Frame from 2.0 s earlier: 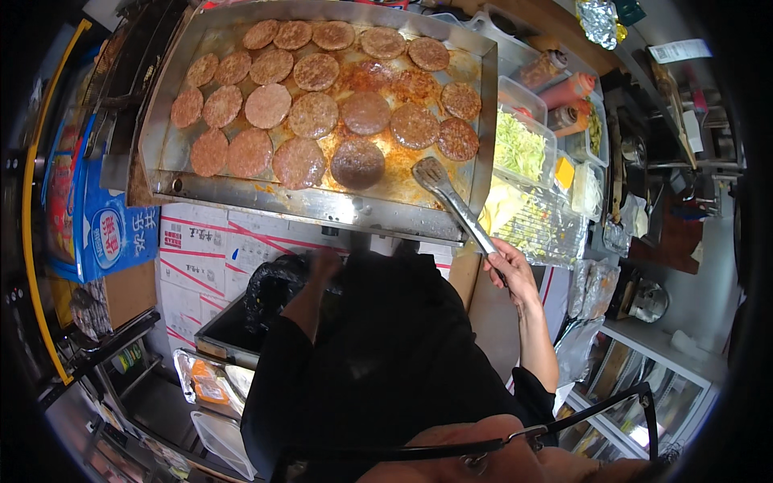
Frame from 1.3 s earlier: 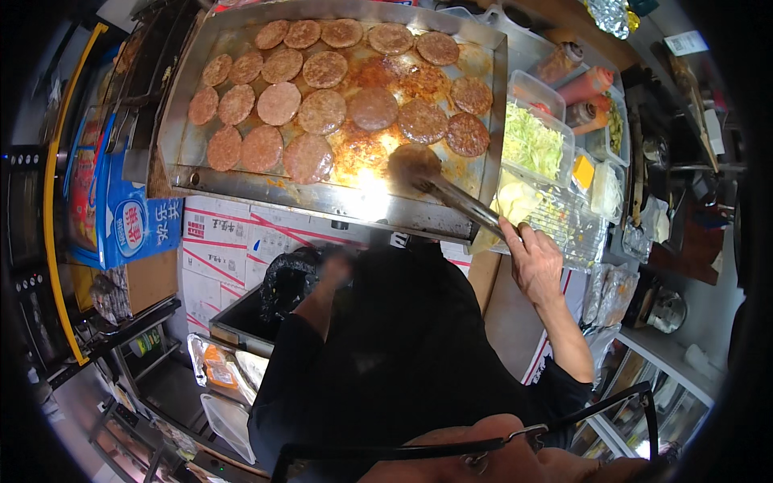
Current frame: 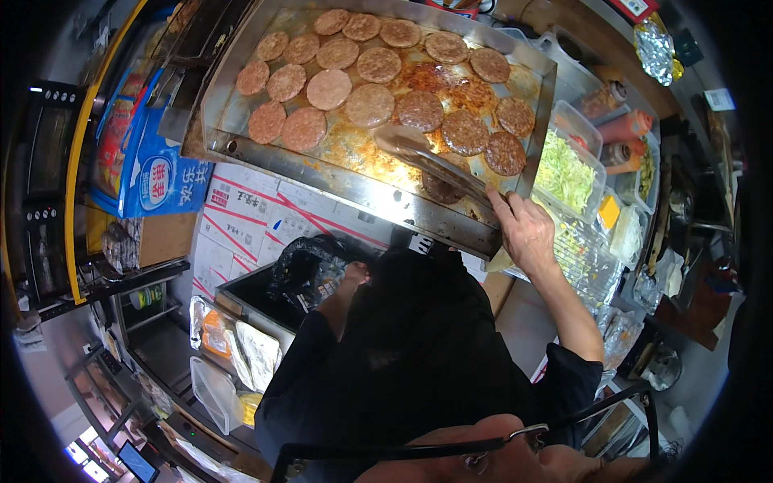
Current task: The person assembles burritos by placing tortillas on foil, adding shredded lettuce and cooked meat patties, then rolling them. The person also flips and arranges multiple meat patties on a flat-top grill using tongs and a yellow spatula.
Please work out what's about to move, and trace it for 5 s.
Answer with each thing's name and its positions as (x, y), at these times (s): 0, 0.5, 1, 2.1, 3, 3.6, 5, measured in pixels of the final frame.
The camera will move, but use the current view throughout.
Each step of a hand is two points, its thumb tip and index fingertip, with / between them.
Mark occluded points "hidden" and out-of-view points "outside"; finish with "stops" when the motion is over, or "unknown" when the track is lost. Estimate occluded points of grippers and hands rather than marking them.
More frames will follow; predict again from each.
metal tongs: (437, 167) (440, 185) (367, 144) (411, 168) (427, 137) (379, 40) (487, 188)
pale pink meat patty: (303, 129) (303, 129) (298, 132) (341, 142) stops
left hand: (365, 266)/(366, 264) (370, 252)/(370, 250) (367, 263)/(370, 264) (364, 251)/(365, 250) stops
right hand: (503, 219)/(489, 187) (495, 231)/(485, 201) (403, 165)/(402, 162) (471, 204)/(457, 170) (459, 186)/(464, 171) (417, 64)/(412, 40) (481, 236)/(452, 236)

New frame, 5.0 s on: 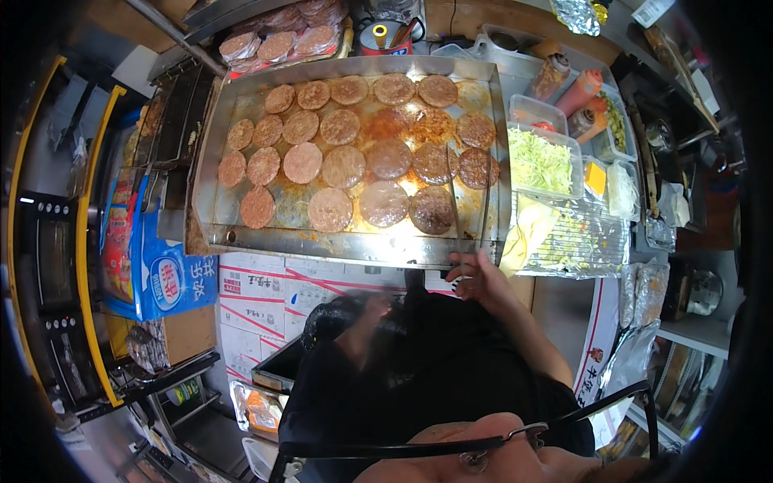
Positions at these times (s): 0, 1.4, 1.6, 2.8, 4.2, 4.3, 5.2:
metal tongs: (471, 205) (485, 229) stops
long white paper receipt: hidden hidden hidden hidden (509, 136) (526, 139) (585, 141)
left hand: (384, 294)/(387, 296) (421, 306)/(421, 308) (421, 309)/(422, 310) (444, 341)/(446, 343) (521, 166)/(506, 148) (545, 158)/(531, 142) (600, 72)/(566, 32)
right hand: (480, 251)/(454, 260) (557, 296)/(560, 286) (625, 290)/(629, 284) (579, 185)/(577, 161) (537, 146)/(536, 150) (549, 171)/(549, 169) (591, 188)/(586, 180)

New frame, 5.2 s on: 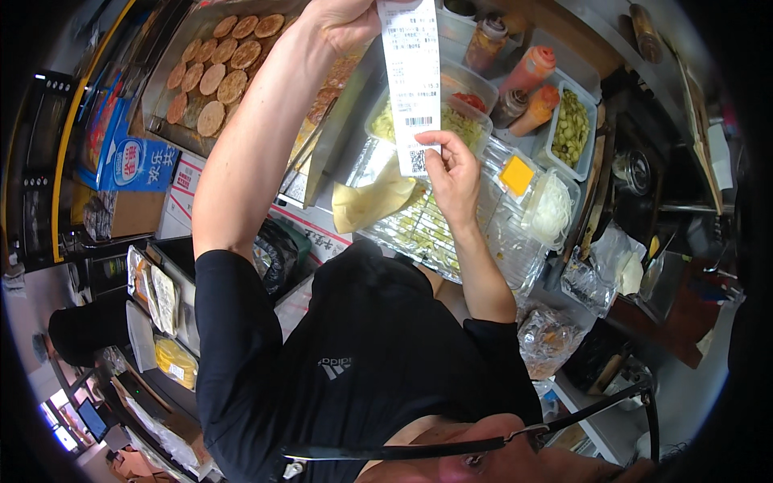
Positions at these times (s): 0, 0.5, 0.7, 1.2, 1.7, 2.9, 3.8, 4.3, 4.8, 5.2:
long white paper receipt: (412, 85) (406, 94) (407, 93) (421, 83) (480, 11) hidden hidden hidden hidden hidden
yellow cheese slice: (517, 175) (517, 175) (517, 175) (517, 175) (517, 175) (517, 175) (517, 175) (511, 174) (512, 177) (453, 191)
left hand: outside outside outside (426, 32)/(441, 20) outside (381, 226)/(383, 212) (416, 239)/(420, 232) (401, 239)/(406, 228) (404, 239)/(411, 229) (390, 215)/(408, 215)
right hand: (429, 153)/(418, 138) (415, 155)/(431, 126) (421, 151)/(432, 124) (424, 145)/(411, 137) (471, 92)/(463, 93) (566, 29)/(566, 24) (505, 182)/(517, 160) (512, 185)/(519, 160) (520, 166)/(523, 160) (470, 200)/(470, 195)

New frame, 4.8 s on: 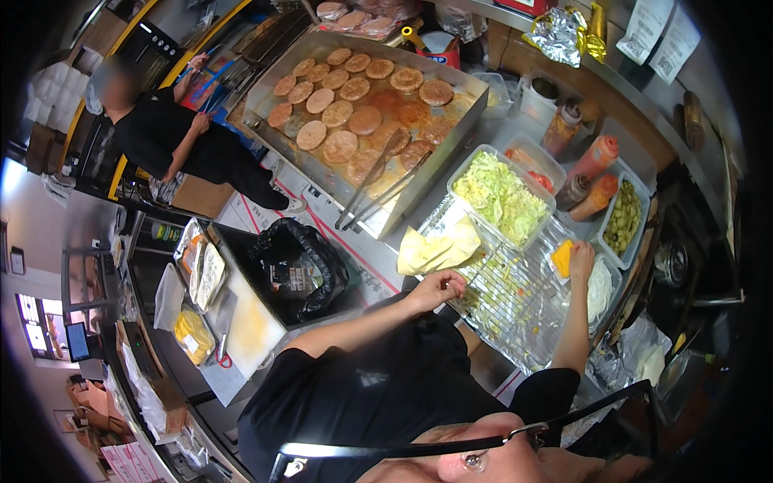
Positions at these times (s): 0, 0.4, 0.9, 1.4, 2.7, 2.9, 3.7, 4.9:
metal tongs: (376, 185) (376, 185) (376, 185) (362, 170) (372, 92) (424, 110) (441, 101) (398, 106)
yellow cheese slice: (563, 257) (507, 249) (286, 217) (271, 197) (288, 190) (284, 196) (280, 190) (283, 185)
browned meat patty: (354, 88) (354, 88) (354, 88) (354, 88) (378, 90) (382, 91) (396, 105) (396, 105)
browned meat patty: (335, 78) (335, 78) (335, 78) (335, 78) (335, 78) (335, 78) (335, 78) (348, 87)
left hand: (456, 292)/(463, 285) (450, 266)/(465, 271) (310, 220)/(322, 207) (304, 207)/(318, 197) (315, 199)/(327, 190) (308, 206)/(319, 198) (310, 203)/(322, 195) (312, 201)/(324, 192)
right hand: (572, 250)/(576, 245) (522, 267)/(523, 264) (365, 245)/(364, 238) (351, 218)/(341, 216) (408, 100)/(408, 88) (448, 125)/(457, 124) (458, 125)/(459, 139) (434, 121)/(425, 103)

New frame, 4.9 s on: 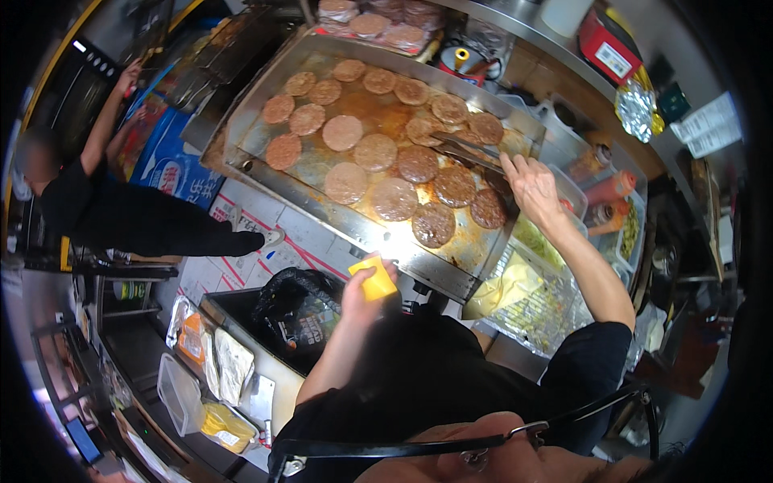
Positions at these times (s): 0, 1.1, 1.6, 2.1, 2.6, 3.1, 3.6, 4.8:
metal tongs: (471, 152) (425, 119) (443, 142) (407, 113) (327, 90) (398, 110) (462, 89) (460, 182)
yellow cheese slice: (374, 279) (345, 307) (358, 288) (365, 294) (351, 311) (359, 294) (350, 309) (371, 291)
browned meat patty: (325, 92) (388, 112) stops
small browned meat patty: (300, 83) (300, 83) (300, 83) (300, 83) (298, 79) (348, 101) stops
left hand: (373, 270)/(376, 253) (340, 299)/(341, 281) (356, 281)/(358, 263) (362, 286)/(363, 270) (346, 303)/(347, 287) (354, 286)/(358, 270) (345, 301)/(347, 284) (369, 283)/(373, 264)
right hand: (517, 176)/(507, 155) (469, 131)/(460, 114) (484, 165)/(485, 145) (441, 127)/(446, 113) (342, 95)/(345, 103) (443, 120)/(428, 105) (483, 124)/(494, 107) (515, 204)/(510, 180)

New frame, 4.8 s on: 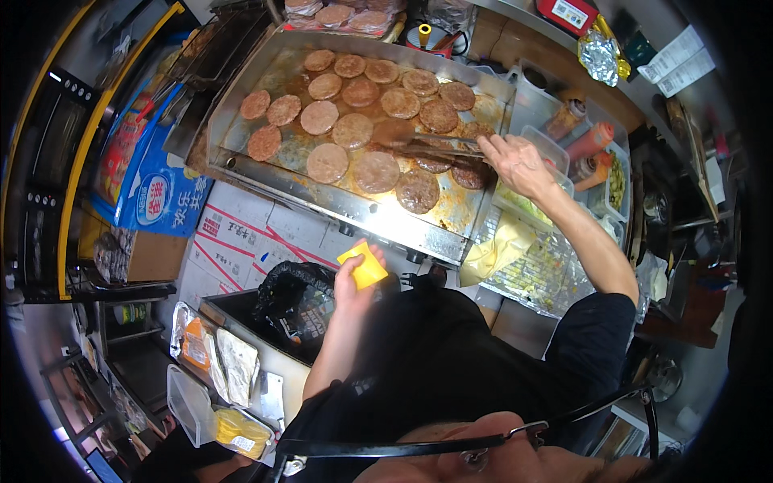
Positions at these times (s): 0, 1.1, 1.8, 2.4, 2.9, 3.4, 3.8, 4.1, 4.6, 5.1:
metal tongs: (437, 147) (487, 133) (498, 112) (513, 110) (483, 102) (450, 129) (494, 174) (506, 190) (510, 162) (340, 142)
yellow cheese slice: (364, 266) (366, 258) (380, 259) (368, 269) (381, 264) (348, 237) (385, 152) (395, 139) (395, 132) (385, 125)
left hand: (360, 256)/(363, 239) (363, 250)/(366, 233) (379, 250)/(380, 233) (366, 260)/(367, 244) (380, 255)/(381, 239) (349, 226)/(354, 220) (381, 151)/(380, 140) (391, 128)/(388, 115) (391, 156)/(396, 147) (381, 277)/(373, 270)
right hand: (494, 158)/(485, 136) (524, 158)/(529, 142) (534, 139)/(533, 115) (536, 123)/(545, 133) (509, 123)/(517, 118) (487, 150)/(489, 130) (513, 222)/(522, 205) (520, 242)/(531, 224) (524, 222)/(528, 208) (368, 144)/(372, 152)

